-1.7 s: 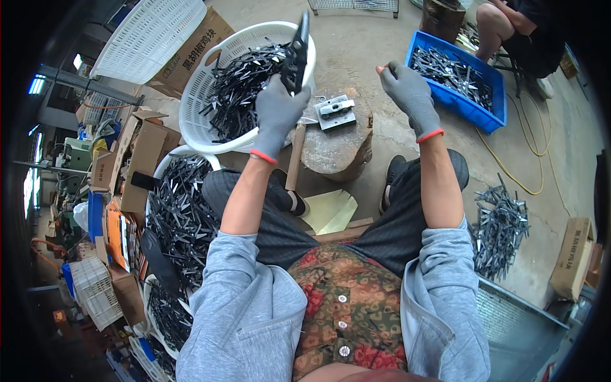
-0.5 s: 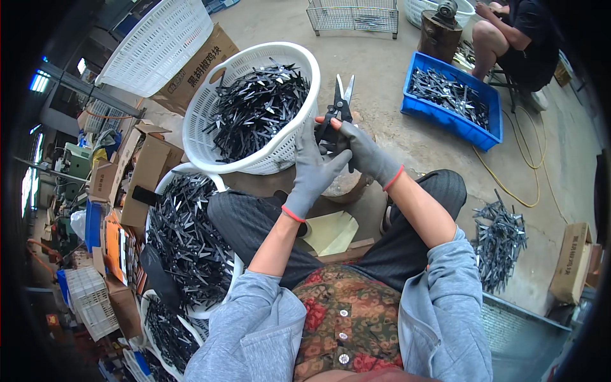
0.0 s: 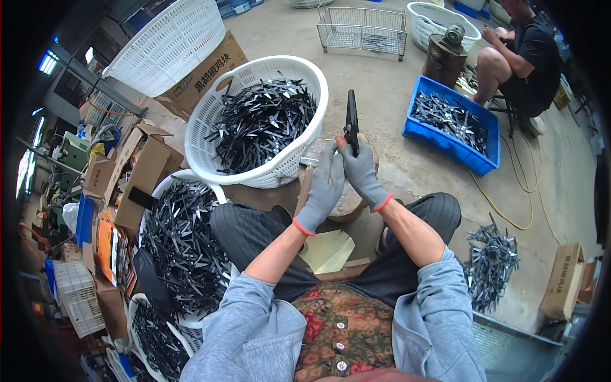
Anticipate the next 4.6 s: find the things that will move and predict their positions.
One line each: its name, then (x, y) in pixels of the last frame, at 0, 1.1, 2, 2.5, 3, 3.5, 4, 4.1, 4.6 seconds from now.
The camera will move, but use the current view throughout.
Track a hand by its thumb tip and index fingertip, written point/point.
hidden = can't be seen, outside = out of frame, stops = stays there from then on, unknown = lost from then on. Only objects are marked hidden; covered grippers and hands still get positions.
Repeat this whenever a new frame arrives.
black metal shears: (351, 127) (353, 171) (351, 175) (353, 177) (402, 174) (370, 185) (342, 194) (341, 195) (331, 197)
wooden-handled hammer: (307, 177) (304, 176) (322, 146) (305, 151) (322, 151) (307, 167) stops
left hand: (339, 159)/(337, 141) (308, 189)/(296, 176) (329, 160)/(322, 154) (318, 154)/(308, 150) (323, 161)/(316, 155) (337, 166)/(350, 168) (340, 173)/(342, 180) (339, 173)/(342, 180) (325, 166)/(331, 181)
right hand: (337, 139)/(337, 143) (358, 176)/(358, 180) (355, 180)/(355, 186) (362, 179)/(362, 181) (403, 180)/(396, 188) (375, 189)/(369, 196) (349, 204)/(347, 209) (346, 206)/(344, 212) (336, 212)/(336, 213)

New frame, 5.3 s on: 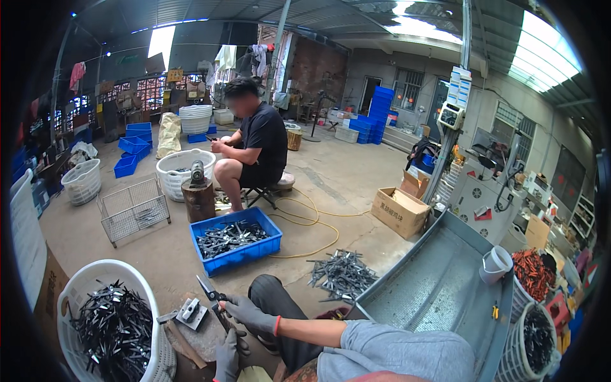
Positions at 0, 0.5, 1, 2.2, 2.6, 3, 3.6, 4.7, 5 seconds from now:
black metal shears: (215, 300) (211, 297) (213, 300) (209, 256) (212, 279) (210, 290) (209, 304) (207, 317) (207, 310)
left hand: (232, 330)/(241, 334) (225, 334)/(236, 339) (224, 332)/(234, 339) (221, 335)/(229, 343) (221, 336)/(228, 343) (210, 334)/(218, 341) (193, 347)/(177, 344) (193, 337)/(189, 342) (188, 344)/(183, 348)
right hand: (221, 301)/(218, 305) (217, 307)/(209, 314) (214, 311)/(211, 321) (211, 274)/(206, 281) (212, 291)/(210, 300) (211, 301)/(213, 311) (214, 320)/(214, 316) (221, 321)/(213, 307) (218, 320)/(214, 310)

